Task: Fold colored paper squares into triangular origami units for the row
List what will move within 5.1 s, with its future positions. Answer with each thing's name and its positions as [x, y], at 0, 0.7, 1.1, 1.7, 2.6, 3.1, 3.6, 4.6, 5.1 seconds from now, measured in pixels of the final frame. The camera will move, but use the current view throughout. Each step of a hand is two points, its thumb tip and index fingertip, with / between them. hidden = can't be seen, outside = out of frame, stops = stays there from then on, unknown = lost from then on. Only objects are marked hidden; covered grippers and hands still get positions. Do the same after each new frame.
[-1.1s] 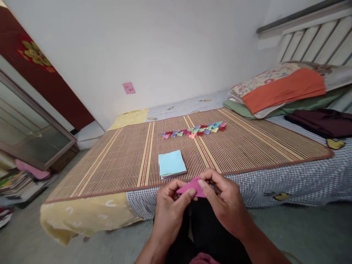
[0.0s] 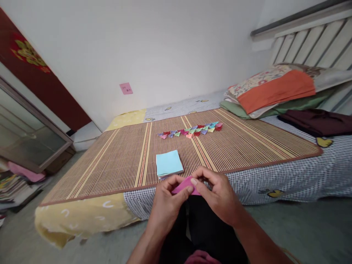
magenta origami paper: [186, 186] [185, 182] [182, 185] [183, 150] [177, 135] [175, 136] [173, 135] [176, 137] [171, 136]
left hand: [194, 186]/[191, 188] [186, 180]/[183, 186] [190, 183]/[184, 191] [180, 149]/[181, 153] [173, 134]/[177, 136] [175, 135]/[177, 138] [171, 134]/[173, 139] [177, 137]/[177, 140] [170, 134]/[170, 138]
right hand: [193, 178]/[193, 184] [192, 182]/[194, 193] [189, 181]/[188, 183] [185, 143]/[187, 149] [179, 131]/[180, 135] [177, 131]/[178, 135] [176, 131]/[175, 134] [177, 131]/[180, 137] [173, 136]/[176, 140]

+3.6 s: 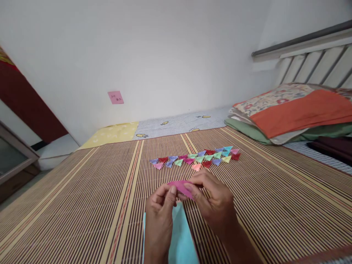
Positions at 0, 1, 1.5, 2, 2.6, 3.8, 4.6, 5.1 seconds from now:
magenta origami paper: [182, 188] [188, 192] [178, 188] [177, 194] [171, 189] [176, 191] [180, 197] [183, 196]
left hand: [178, 185]/[181, 195] [191, 196]/[190, 198] [177, 186]/[175, 190] [178, 190]/[175, 195] [172, 188]/[168, 191] [172, 183]/[178, 185] [176, 185]/[176, 185] [179, 183]/[186, 183]
right hand: [189, 181]/[188, 190] [190, 180]/[195, 193] [182, 189]/[188, 200] [184, 198]/[195, 206] [189, 182]/[185, 186] [185, 189]/[173, 186] [182, 187]/[173, 187] [184, 185]/[179, 187]

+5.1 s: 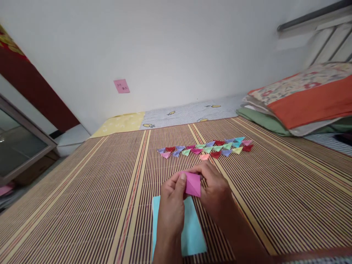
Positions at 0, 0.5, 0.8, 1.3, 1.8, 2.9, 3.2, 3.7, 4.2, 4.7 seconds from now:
magenta origami paper: [193, 184] [192, 180] [190, 179] [192, 185] [186, 180] [178, 174] [179, 173] [181, 174] [184, 173] [185, 175]
left hand: [188, 171]/[195, 171] [188, 171]/[192, 167] [183, 171]/[188, 170] [190, 174]/[191, 176] [182, 171]/[179, 177] [176, 168]/[173, 171] [176, 168]/[173, 172] [178, 170]/[174, 172] [177, 170]/[176, 174] [178, 169]/[177, 174]
right hand: [193, 173]/[188, 175] [194, 172]/[195, 177] [194, 171]/[195, 176] [192, 175]/[193, 183] [187, 182]/[195, 192] [187, 177]/[191, 185] [189, 175]/[189, 182] [190, 175]/[194, 179] [192, 174]/[193, 173] [193, 174]/[193, 180]

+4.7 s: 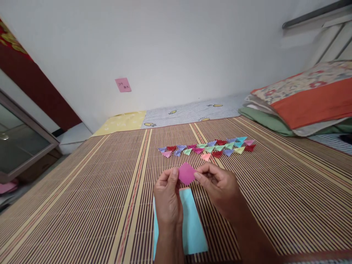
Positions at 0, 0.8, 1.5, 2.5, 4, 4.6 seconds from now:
magenta origami paper: [186, 174] [189, 176] [195, 175] [194, 185] [190, 184] [189, 183]
left hand: [180, 168]/[178, 173] [188, 173]/[185, 177] [191, 171]/[187, 173] [186, 185]/[187, 177] [185, 177]/[184, 174] [185, 177]/[184, 173]
right hand: [195, 173]/[195, 179] [193, 176]/[195, 184] [198, 168]/[201, 168] [198, 173]/[188, 174] [191, 178]/[193, 185] [193, 174]/[194, 183]

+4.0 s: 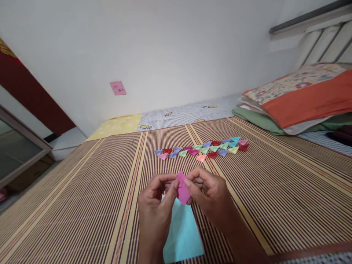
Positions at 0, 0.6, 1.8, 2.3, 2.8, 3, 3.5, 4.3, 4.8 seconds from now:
right hand: [184, 181]/[187, 188] [186, 177]/[188, 187] [186, 184]/[187, 179] [188, 181]/[188, 184] [188, 177]/[190, 185] [189, 177]/[190, 185] [188, 178]/[190, 187] [183, 184]/[184, 187] [185, 181]/[186, 192]

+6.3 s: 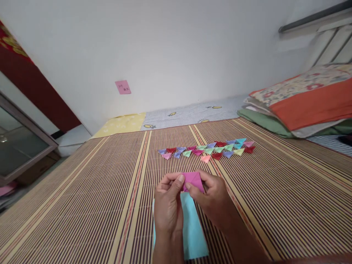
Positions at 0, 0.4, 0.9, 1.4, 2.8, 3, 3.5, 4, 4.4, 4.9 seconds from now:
magenta origami paper: [193, 182] [190, 178] [188, 181] [188, 183] [186, 194] [186, 192] [187, 192] stops
left hand: [185, 175]/[180, 177] [180, 175]/[177, 175] [180, 179]/[178, 175] [180, 177]/[179, 173] [186, 181]/[182, 186] [189, 183]/[185, 186] [187, 181]/[189, 187] [191, 187]/[191, 187] [189, 184]/[192, 185] [187, 182]/[192, 183]
right hand: [187, 183]/[189, 189] [182, 185]/[181, 189] [196, 180]/[189, 180] [201, 182]/[190, 179] [191, 196]/[183, 195] [189, 194]/[184, 198] [188, 189]/[190, 197] [189, 188]/[193, 195] [192, 184]/[193, 189] [193, 182]/[194, 188]

